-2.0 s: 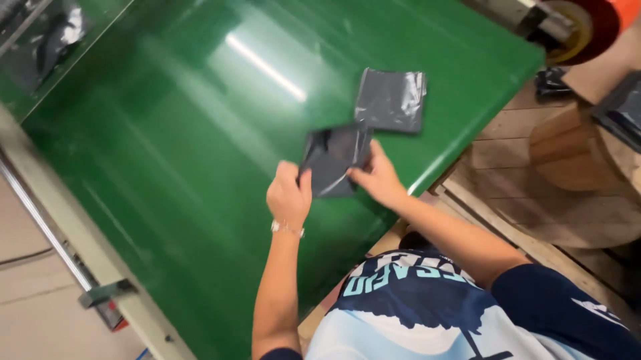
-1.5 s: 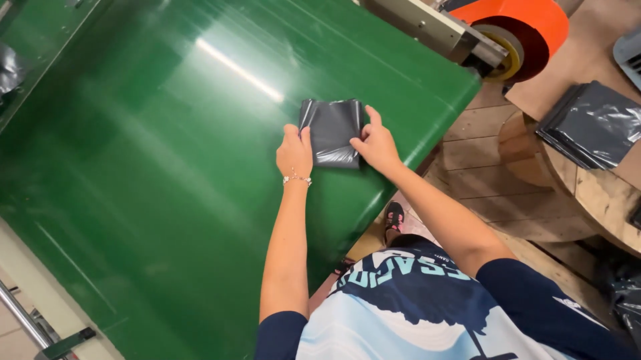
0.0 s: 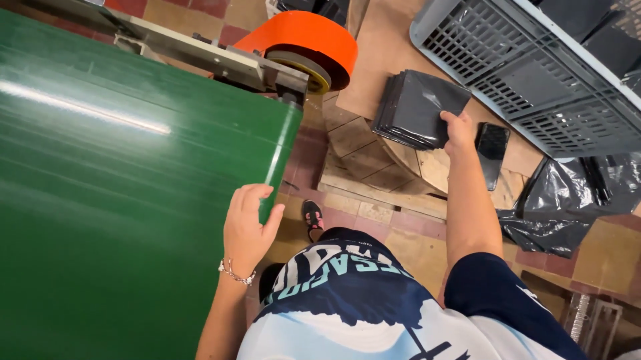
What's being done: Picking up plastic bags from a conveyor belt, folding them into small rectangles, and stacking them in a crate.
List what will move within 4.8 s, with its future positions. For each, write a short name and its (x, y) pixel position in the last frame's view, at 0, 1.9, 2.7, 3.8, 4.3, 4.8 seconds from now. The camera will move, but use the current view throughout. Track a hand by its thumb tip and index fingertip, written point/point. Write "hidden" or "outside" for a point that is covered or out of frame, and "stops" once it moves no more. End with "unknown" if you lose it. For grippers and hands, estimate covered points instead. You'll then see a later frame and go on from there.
left hand: (281, 204)/(270, 192) outside/(188, 355) outside outside outside (197, 355)/(186, 351)
right hand: (437, 111)/(443, 102) (318, 154)/(328, 168) (161, 337)/(147, 320) unknown

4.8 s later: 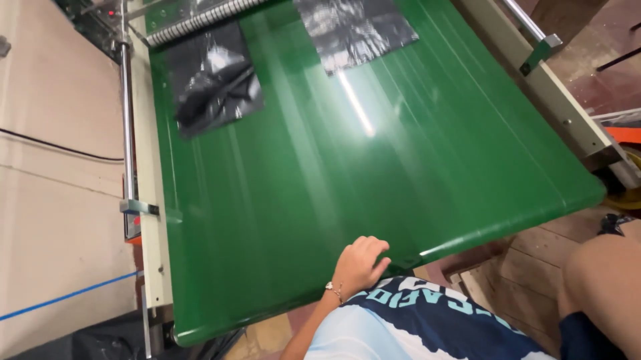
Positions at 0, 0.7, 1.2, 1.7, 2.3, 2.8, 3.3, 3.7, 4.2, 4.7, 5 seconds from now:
black plastic bag: (356, 25) (356, 25) (428, 119) (423, 112) (391, 157) (386, 155) (391, 182) (399, 180) (393, 193) (429, 193) (434, 194)
left hand: (389, 259)/(387, 249) (421, 262)/(422, 226) (438, 252)/(424, 225) (374, 238)/(375, 232) (338, 150)/(333, 150) (373, 165)/(371, 162) (327, 200)/(342, 196) (389, 209)/(376, 184) (382, 238)/(372, 215) (399, 183)/(404, 198) (415, 183)/(402, 186)
right hand: (547, 349)/(556, 334) (486, 175)/(519, 169) (495, 169)/(506, 164) (506, 211)/(485, 202) (418, 131)/(425, 116) (408, 127)/(409, 115) (455, 199)/(446, 195) (416, 206)/(411, 182) (420, 194)/(425, 166) (434, 228)/(427, 224) (449, 208)/(448, 206)

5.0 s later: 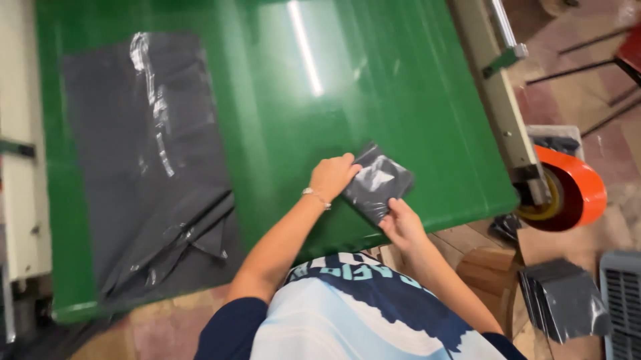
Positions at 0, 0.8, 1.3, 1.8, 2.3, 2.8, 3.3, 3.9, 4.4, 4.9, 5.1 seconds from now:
black plastic bag: (150, 170) (151, 173) (131, 182) (134, 176) (118, 178) (130, 175) (129, 169) (141, 176) (149, 197) (174, 170) (178, 169)
left hand: (361, 167)/(347, 167) (164, 208)/(155, 215) (164, 250)/(155, 243) (128, 230)/(122, 224) (112, 234)/(108, 230) (128, 240)/(123, 236) (183, 235)/(169, 213) (204, 299)/(195, 250) (89, 311)/(96, 296) (99, 139)/(97, 133) (112, 130)/(109, 128)
right hand: (388, 196)/(387, 194) (230, 247)/(229, 227) (198, 240)/(197, 222) (223, 218)/(240, 200) (196, 221)/(198, 201) (202, 233)/(210, 205) (242, 229)/(254, 217) (213, 237)/(227, 213) (237, 257)/(230, 254) (228, 118)/(234, 135) (206, 108)/(217, 94)

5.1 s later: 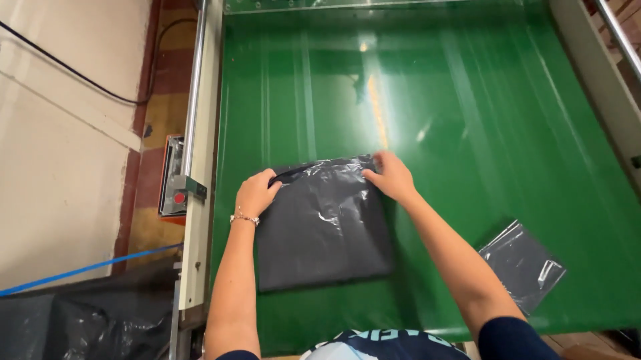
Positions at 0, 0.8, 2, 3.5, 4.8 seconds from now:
black plastic bag: (322, 223) (323, 223) (315, 254) (387, 272) (558, 292)
left hand: (280, 184)/(276, 181) (259, 202)/(297, 204) (276, 289)/(270, 271) (375, 277)/(368, 270) (549, 270)/(552, 259)
right hand: (362, 173)/(371, 160) (353, 183)/(356, 177) (340, 272)/(352, 231) (407, 298)/(418, 273) (585, 291)/(613, 254)

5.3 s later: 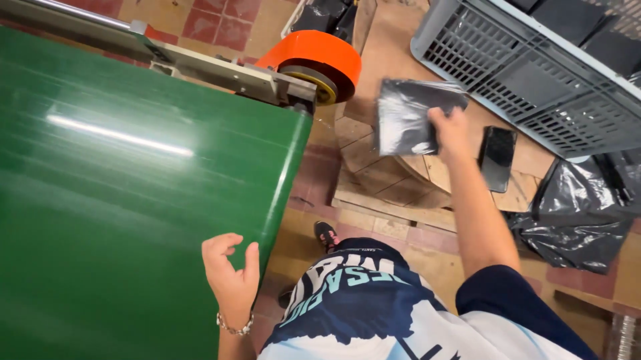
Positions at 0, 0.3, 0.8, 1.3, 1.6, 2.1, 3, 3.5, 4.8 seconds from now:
black plastic bag: (419, 116) (438, 113) (432, 110) (402, 136) stops
black plastic bag: hidden hidden hidden hidden outside outside (120, 241) (95, 289) (143, 266)
left hand: (250, 243)/(237, 239) (258, 242)/(247, 235) (252, 252)/(240, 243) (220, 326)/(216, 318) outside outside (242, 318)/(204, 301) outside (109, 282)/(131, 256)
right hand: (428, 111)/(439, 103) (455, 107)/(456, 105) (450, 111)/(458, 108) (336, 150)/(338, 130) (202, 263)/(192, 249) (195, 280)/(186, 264) (232, 186)/(244, 155) (222, 200)/(216, 193) (122, 200)/(113, 191)

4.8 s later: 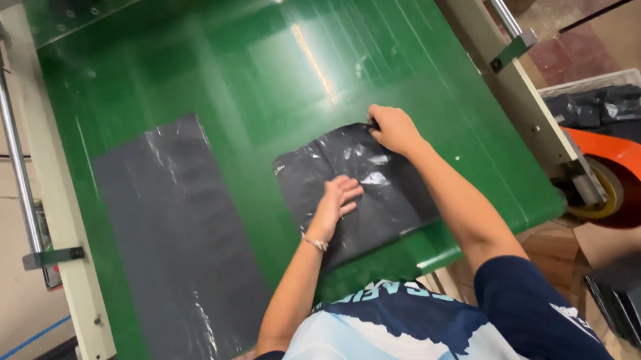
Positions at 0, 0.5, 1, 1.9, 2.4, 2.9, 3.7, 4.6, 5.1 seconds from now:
black plastic bag: (356, 195) (361, 219) (366, 221) (365, 217) (381, 224) (401, 211) (389, 214) stops
black plastic bag: (180, 245) (180, 245) (180, 245) (180, 245) (180, 245) (180, 245) (180, 245) (176, 246) (192, 263)
left hand: (326, 182)/(345, 176) (281, 214)/(309, 209) (333, 230)/(313, 214) (354, 259)/(353, 260) (368, 259)/(358, 260) (378, 192)/(365, 195) (282, 338)/(243, 313) (185, 355)/(185, 341) outside
right hand: (373, 132)/(374, 121) (423, 222)/(416, 222) (404, 231)/(401, 215) (354, 269)/(345, 241) (363, 264)/(356, 252) (415, 229)/(412, 224) (274, 297)/(264, 276) (228, 317)/(229, 315) (275, 311)/(269, 311)

